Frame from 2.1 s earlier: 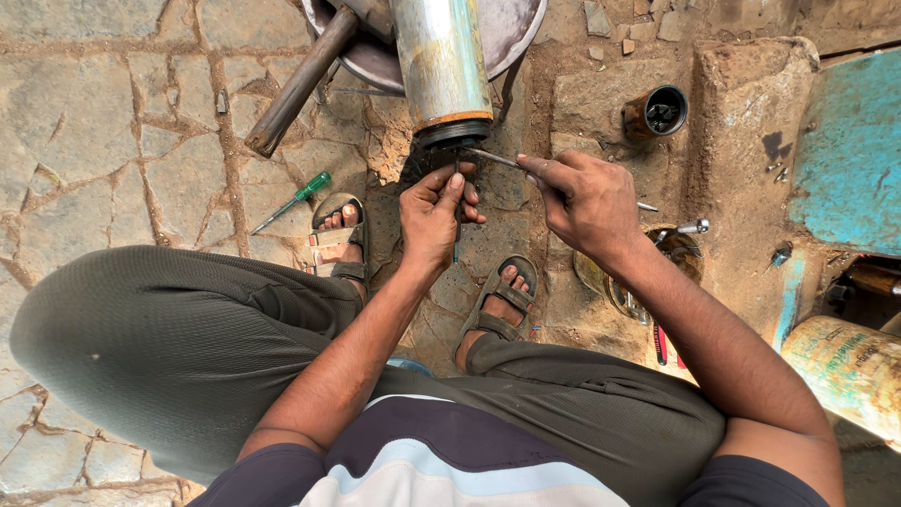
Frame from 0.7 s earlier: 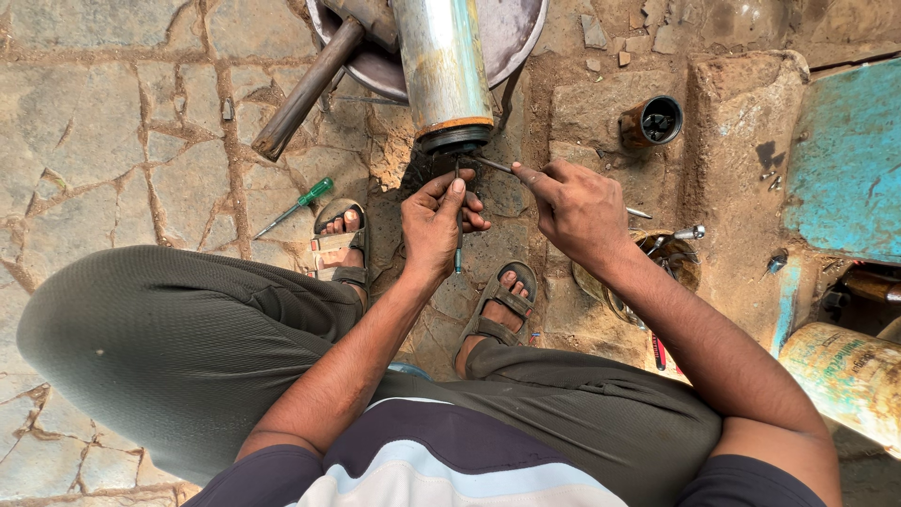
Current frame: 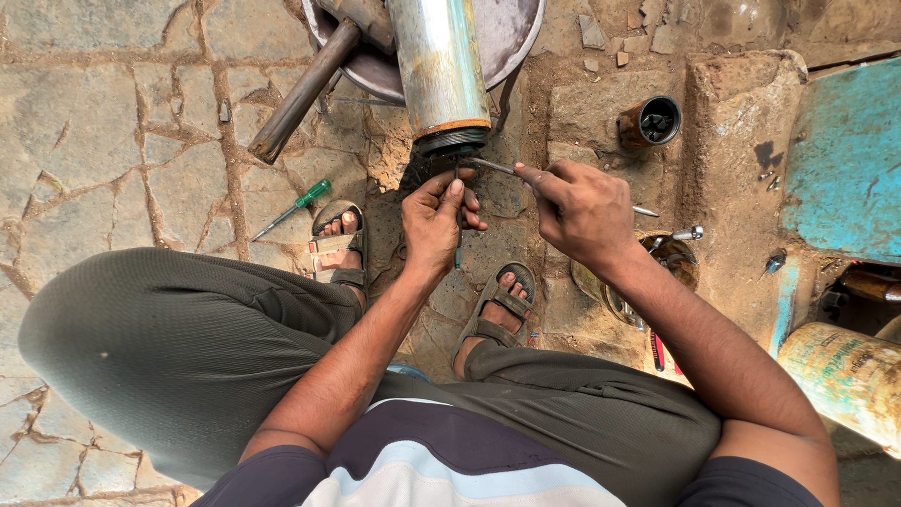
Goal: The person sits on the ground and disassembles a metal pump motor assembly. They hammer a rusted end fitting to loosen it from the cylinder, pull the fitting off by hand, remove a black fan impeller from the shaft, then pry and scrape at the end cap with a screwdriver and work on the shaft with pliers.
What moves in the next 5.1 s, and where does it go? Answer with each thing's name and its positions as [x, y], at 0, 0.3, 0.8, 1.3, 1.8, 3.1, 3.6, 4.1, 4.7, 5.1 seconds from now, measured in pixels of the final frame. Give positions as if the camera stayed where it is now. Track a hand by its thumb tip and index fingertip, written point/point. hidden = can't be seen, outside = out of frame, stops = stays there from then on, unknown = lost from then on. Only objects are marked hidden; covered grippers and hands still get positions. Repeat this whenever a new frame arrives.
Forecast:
long thin metal prying tool: [562, 186] [558, 188] [552, 192] [560, 189] [558, 191] [546, 196] [546, 197] [540, 204] [567, 170] [566, 178]
small screwdriver with blue end: [458, 215] [455, 213] [456, 211] [460, 219] [455, 210] [461, 220] [454, 213] [453, 211] [426, 179] [425, 182]
left hand: [459, 182]/[473, 173] [458, 184]/[470, 174] [459, 184]/[471, 175] [460, 181]/[473, 173] [461, 182]/[472, 174] [460, 180]/[471, 174] [458, 181]/[470, 176] [456, 179]/[468, 177] [438, 177]/[433, 172] [438, 177]/[431, 174]
right hand: [543, 191]/[518, 168] [536, 190]/[515, 168] [532, 194]/[511, 169] [538, 191]/[518, 168] [534, 192]/[518, 170] [518, 193]/[511, 174] [522, 195]/[515, 176] [514, 197]/[510, 182] [532, 171]/[518, 164] [532, 178]/[517, 168]

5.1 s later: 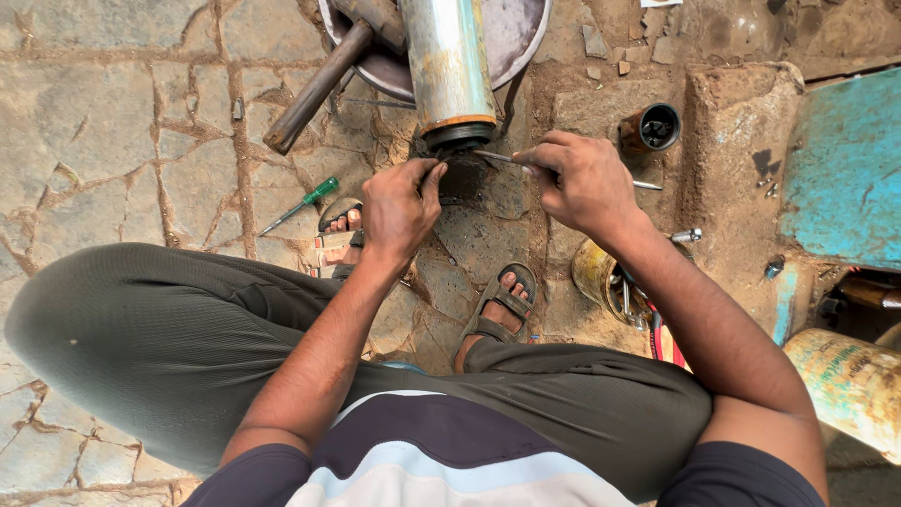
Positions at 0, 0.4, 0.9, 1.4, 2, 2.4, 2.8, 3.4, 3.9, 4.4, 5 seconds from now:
long thin metal prying tool: [566, 169] [572, 153] [570, 158] [571, 134] [567, 149] [556, 161] [553, 149] [556, 137] [574, 148] [582, 151] [579, 176]
small screwdriver with blue end: [429, 172] hidden hidden hidden hidden [411, 169] [436, 202] [438, 199] [441, 201] [440, 216] [446, 213]
left hand: [442, 167]/[436, 164] [445, 162]/[426, 167] [443, 161]/[428, 160] [433, 160]/[421, 161] [424, 168]/[407, 166] [435, 158]/[442, 178] [433, 143]/[477, 154] [443, 144]/[470, 146] [448, 145]/[465, 147] [465, 152]/[463, 159] [459, 157]/[468, 160]
right hand: [533, 169]/[519, 160] [541, 157]/[524, 155] [512, 160]/[527, 155] [517, 146]/[533, 148] [509, 152]/[530, 152] [512, 158]/[522, 166] [505, 161]/[525, 155] [507, 152]/[523, 146] [520, 158]/[536, 154] [540, 147]/[553, 152] [554, 176]/[562, 165]

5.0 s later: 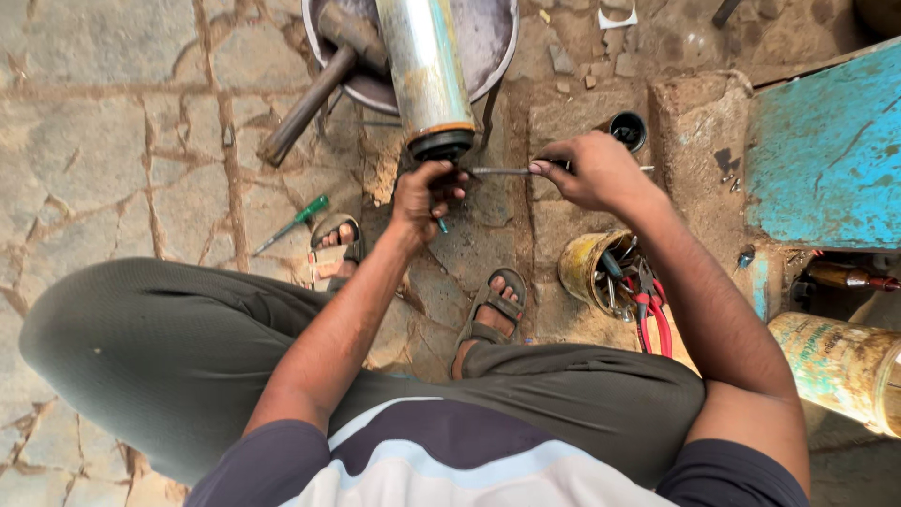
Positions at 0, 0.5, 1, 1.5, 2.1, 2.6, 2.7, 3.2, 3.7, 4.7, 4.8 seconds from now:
long thin metal prying tool: [558, 170] [569, 163] [577, 162] [547, 159] [553, 124] [549, 168] [547, 169] [542, 152] [537, 156] [575, 146] [570, 157]
small screwdriver with blue end: [436, 214] [467, 248] [552, 248] hidden hidden hidden hidden hidden hidden hidden hidden
left hand: [446, 160]/[454, 163] [479, 261]/[483, 233] [573, 253]/[566, 236] [430, 167]/[464, 167] [425, 156]/[465, 159] [434, 154]/[463, 160] [426, 153]/[464, 157] [431, 155]/[460, 160] [430, 154]/[459, 159] [445, 157]/[448, 167] [441, 156]/[448, 167]
right hand: [535, 171]/[541, 162] [551, 164]/[559, 154] [550, 163]/[560, 153] [523, 165]/[532, 164] [523, 136]/[538, 127] [518, 171]/[527, 166] [513, 172]/[522, 168] [513, 158]/[522, 161] [499, 162]/[512, 160] [536, 160]/[553, 152] [527, 169]/[541, 159]

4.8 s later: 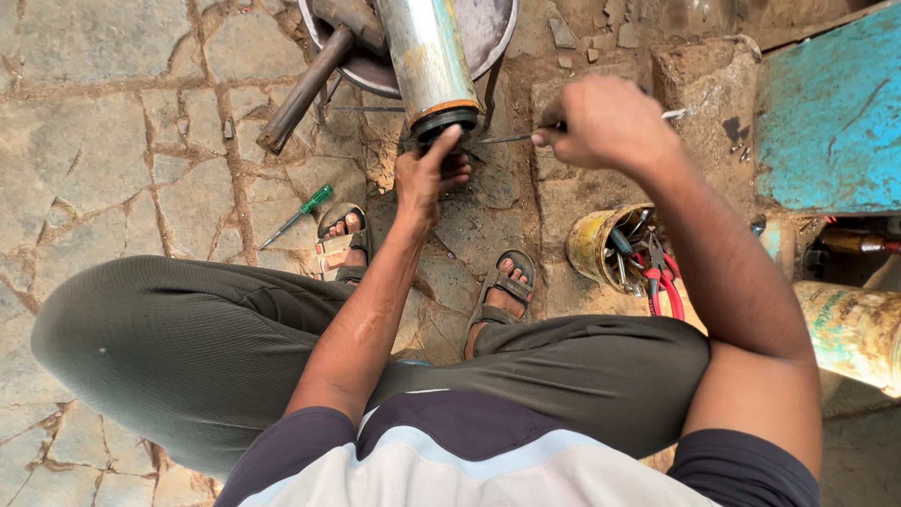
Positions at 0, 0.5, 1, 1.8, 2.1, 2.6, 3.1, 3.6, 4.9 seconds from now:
long thin metal prying tool: [580, 127] [544, 139] [540, 117] [537, 131] [530, 118] [545, 140] [535, 132] [537, 147] [540, 127]
left hand: [447, 134]/[454, 145] [437, 129]/[467, 133] [423, 134]/[466, 130] stops
right hand: [537, 141]/[550, 130] [512, 142]/[532, 142] [502, 131]/[533, 134] [491, 143]/[527, 138] [490, 134]/[519, 120] [505, 144]/[521, 140] [500, 142]/[516, 142] [505, 150]/[520, 146] [504, 136]/[517, 136]

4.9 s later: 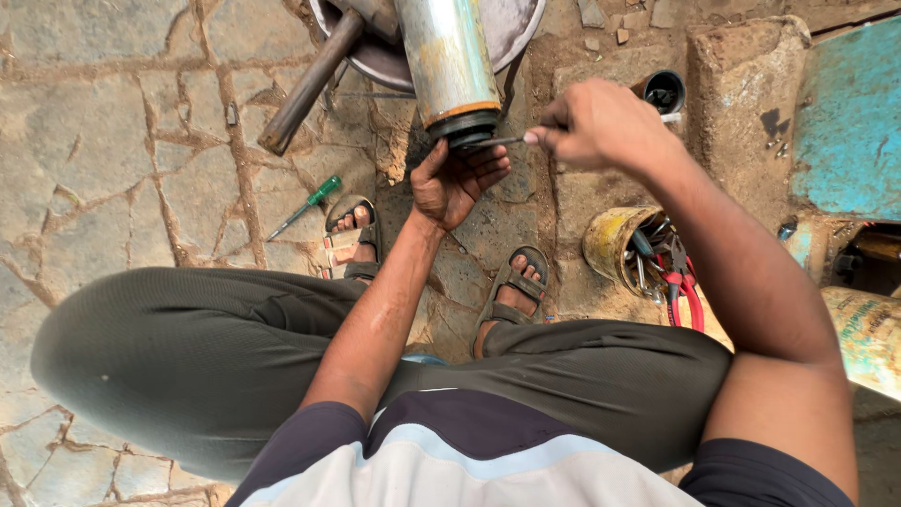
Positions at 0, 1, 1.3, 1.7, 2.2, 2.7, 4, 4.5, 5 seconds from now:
long thin metal prying tool: [570, 131] [562, 116] [577, 126] [641, 134] [618, 100] [614, 95] hidden [545, 60] [550, 59]
round black impeller: [469, 138] [469, 138] [469, 138] [469, 138] [469, 138] [469, 138] [469, 138] [455, 141] [453, 150]
left hand: [438, 136]/[487, 129] [441, 130]/[491, 119] [440, 132]/[489, 128] [453, 149]/[474, 142] [489, 142]/[500, 145] [493, 134]/[500, 142] unknown
right hand: [531, 141]/[543, 138] [499, 140]/[518, 131] [527, 149]/[548, 138] [618, 133]/[630, 126] [599, 94]/[619, 98] [600, 85]/[612, 93] [465, 154]/[501, 147] [422, 144]/[482, 134] [482, 136]/[438, 146]

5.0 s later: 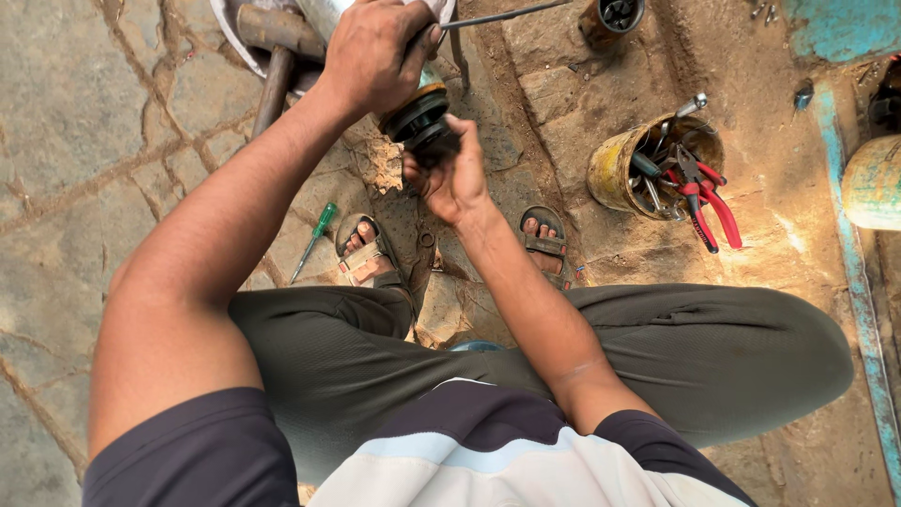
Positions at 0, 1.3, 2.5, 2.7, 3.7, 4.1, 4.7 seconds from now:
round black impeller: [429, 137] [428, 132] [435, 142] [442, 152] [440, 155] [435, 143] [639, 45]
right hand: [451, 114]/[415, 138] [445, 115]/[422, 125] [409, 152]/[449, 119] [422, 161]/[457, 130] [427, 145]/[440, 144] [425, 138]/[441, 137] [617, 85]/[626, 68]

